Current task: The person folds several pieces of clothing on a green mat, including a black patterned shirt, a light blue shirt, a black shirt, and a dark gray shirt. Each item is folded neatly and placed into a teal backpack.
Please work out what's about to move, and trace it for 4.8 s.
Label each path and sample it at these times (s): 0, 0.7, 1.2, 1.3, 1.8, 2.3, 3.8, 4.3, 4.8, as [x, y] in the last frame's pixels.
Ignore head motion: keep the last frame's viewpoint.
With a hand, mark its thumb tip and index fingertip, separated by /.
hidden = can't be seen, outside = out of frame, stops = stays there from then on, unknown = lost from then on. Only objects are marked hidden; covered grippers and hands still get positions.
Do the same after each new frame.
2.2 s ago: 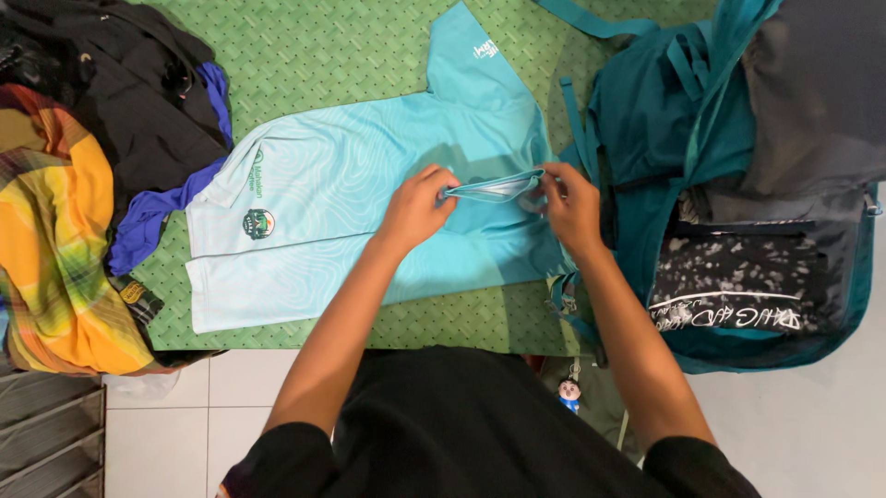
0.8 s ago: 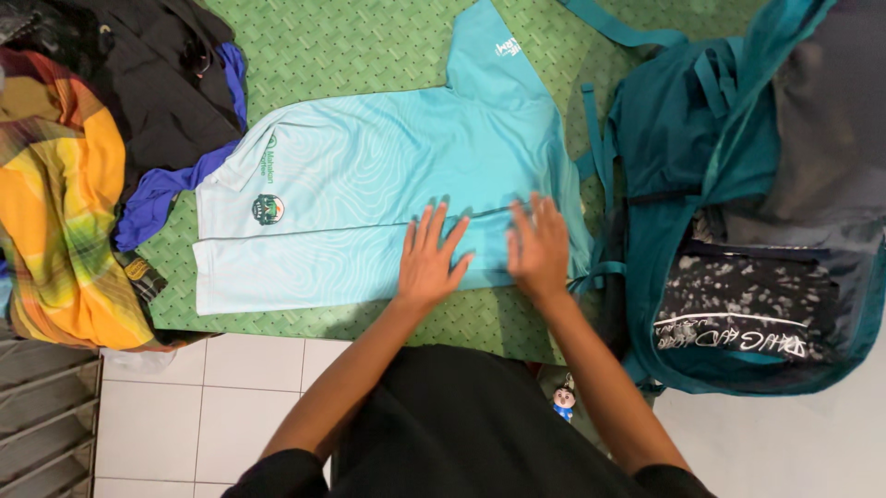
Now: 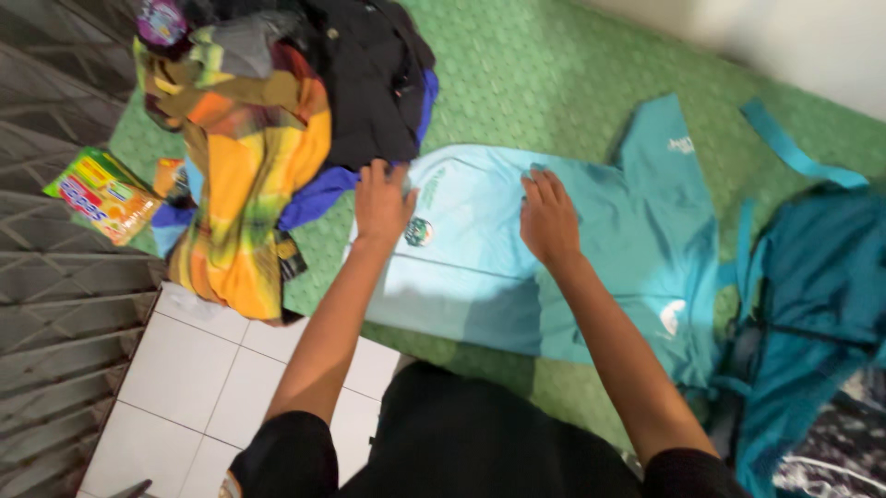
light blue t-shirt: [533, 256] [509, 246] [513, 245] [517, 249] [517, 249] [526, 263] [525, 277] [516, 276] [527, 279]
left hand: [412, 191]/[401, 164] [387, 167]/[381, 145] [377, 139]/[360, 130] [389, 155]/[366, 149] [390, 118]/[373, 112] [347, 229]/[357, 216] [542, 241]/[532, 201] [421, 214]/[396, 200] [368, 199]/[353, 202]
right hand: [525, 203]/[524, 178] [527, 198]/[540, 173] [534, 169]/[540, 163] [530, 170]/[535, 168] [529, 167]/[535, 159] [544, 269]/[546, 260] [712, 255]/[705, 263] [660, 281]/[679, 295] [672, 284]/[668, 284]

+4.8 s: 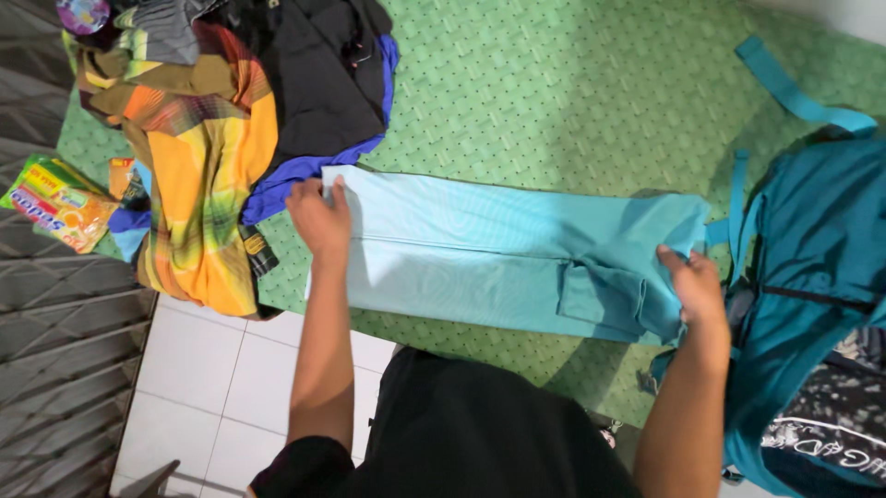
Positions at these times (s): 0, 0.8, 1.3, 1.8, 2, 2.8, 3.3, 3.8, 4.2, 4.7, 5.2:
light blue t-shirt: [509, 256] [495, 259] [499, 256] [503, 247] [505, 248] [490, 254] [492, 250] [520, 215] [558, 177] [561, 212] [571, 223]
left hand: [338, 184]/[323, 188] [453, 186]/[432, 147] [414, 177]/[402, 175] [579, 284]/[605, 261] [584, 286]/[607, 273] [538, 246]/[532, 219] [393, 213]/[372, 174] [414, 227]/[383, 192] [470, 301]/[463, 272] [463, 349]/[498, 321] [462, 349]/[488, 327]
right hand: [663, 251]/[660, 251] [698, 213]/[697, 233] [702, 220]/[706, 235] [615, 309]/[633, 293] [625, 322]/[634, 296] [651, 228]/[677, 217] [514, 242]/[539, 207] [572, 203]/[604, 171] [580, 135]/[582, 96] [504, 362]/[511, 315] [509, 351]/[514, 334]

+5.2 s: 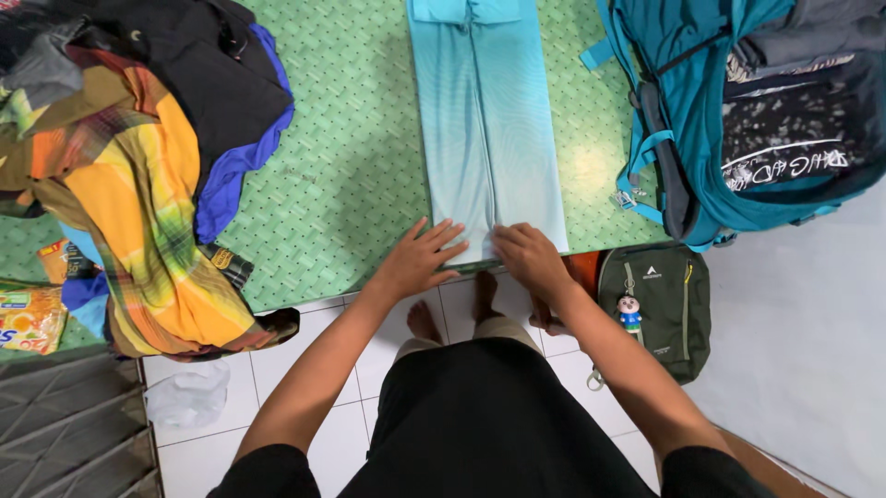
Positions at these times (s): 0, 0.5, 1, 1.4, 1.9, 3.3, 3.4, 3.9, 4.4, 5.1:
light blue t-shirt: [485, 111] [476, 118] [472, 114] [464, 113] [464, 118] [463, 62] [464, 66] [475, 171] [475, 180] [471, 170]
left hand: [456, 274]/[467, 241] [457, 276]/[457, 259] [428, 171]/[418, 163] [411, 145]/[408, 140] [413, 101]/[401, 90] [458, 146]/[458, 90] [459, 152]/[462, 104] [452, 137]/[436, 152] [414, 149]/[399, 134] [433, 168]/[396, 150]
right hand: [496, 254]/[492, 236] [527, 278]/[509, 267] [532, 165]/[525, 161] [520, 127]/[516, 121] [517, 95]/[511, 88] [492, 137]/[477, 84] [497, 157]/[483, 102] [512, 125]/[519, 146] [521, 127]/[528, 120] [514, 142]/[517, 101]

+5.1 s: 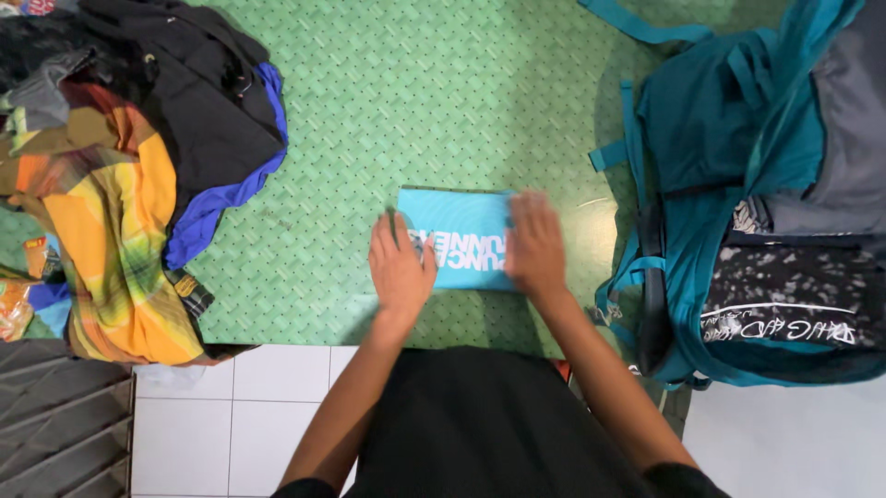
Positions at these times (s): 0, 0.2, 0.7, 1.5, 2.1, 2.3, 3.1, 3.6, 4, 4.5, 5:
light blue t-shirt: [468, 241] [469, 240] [468, 251] [443, 249] [758, 341] [832, 333] [802, 317] stops
black shorts: [210, 100] [210, 100] [210, 100] [210, 100] [210, 100] [210, 100] [210, 100] [210, 100] [210, 100] [210, 100] [222, 80]
left hand: [427, 239]/[395, 215] [429, 252]/[396, 246] [448, 198]/[442, 162] [406, 264]/[382, 254] [707, 341]/[722, 326] [776, 347]/[794, 321] [781, 348]/[783, 288] [777, 346]/[792, 320] [387, 290]/[385, 273] [109, 233]/[61, 227] [200, 192]/[168, 163]
right hand: [510, 231]/[520, 194] [488, 229]/[494, 194] [495, 265]/[511, 276] [488, 238]/[509, 235] [826, 357]/[846, 346] outside [802, 311]/[852, 291] [820, 320]/[813, 308] [476, 315]/[468, 311] [196, 208]/[201, 176] [233, 159]/[233, 136]

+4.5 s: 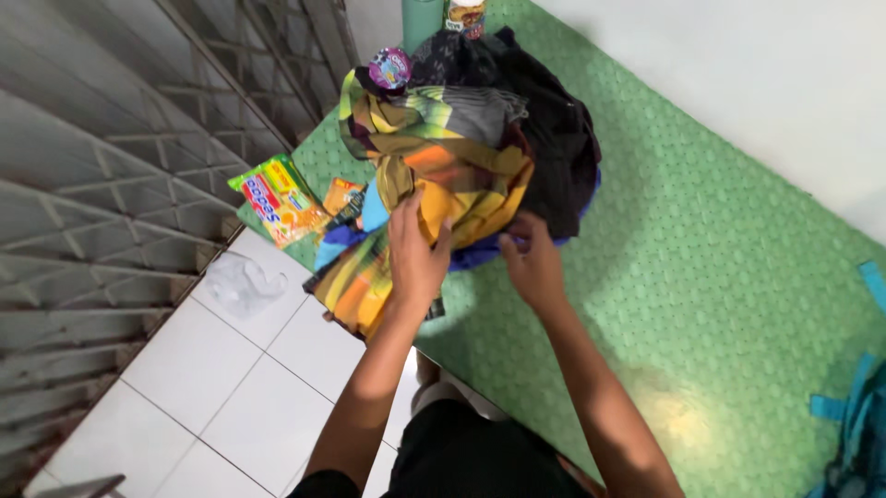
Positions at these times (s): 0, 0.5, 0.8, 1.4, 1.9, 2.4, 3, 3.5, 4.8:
black shorts: [554, 149] [569, 144] [568, 154] [791, 319] [734, 370] [744, 484] [664, 459] [660, 452] outside
left hand: [448, 219]/[420, 191] [523, 230]/[525, 196] [515, 219]/[529, 195] [521, 232]/[538, 205] [810, 485]/[800, 462] [823, 471]/[797, 444] [702, 459]/[730, 454] outside/[675, 497] outside
right hand: [503, 236]/[523, 214] [545, 213]/[554, 194] [547, 214]/[557, 203] outside [777, 486]/[785, 449] outside [722, 493]/[747, 480] [720, 443]/[733, 434] outside

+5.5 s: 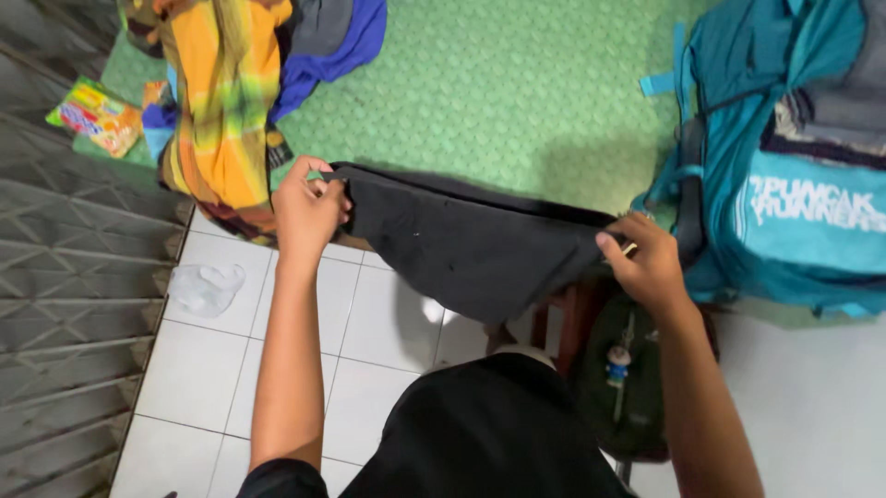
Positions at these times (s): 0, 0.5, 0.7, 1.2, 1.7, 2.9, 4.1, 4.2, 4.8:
black shorts: [473, 246] [502, 147] [507, 152] [514, 146] [516, 139] [522, 79] [496, 93] [494, 92] [508, 96]
left hand: [332, 182]/[325, 174] [432, 72]/[422, 25] [444, 124]/[421, 100] [454, 135]/[437, 136] [452, 116]/[428, 97] [507, 106]/[503, 68] [409, 156]/[390, 147] [400, 142]/[376, 140] [418, 111]/[411, 87]
right hand: [600, 236]/[607, 231] [608, 97]/[624, 77] [560, 152]/[584, 154] [587, 144]/[592, 156] [583, 142]/[598, 149] [543, 136]/[568, 118] [465, 161]/[445, 131] [461, 168]/[444, 142] [450, 119]/[451, 100]

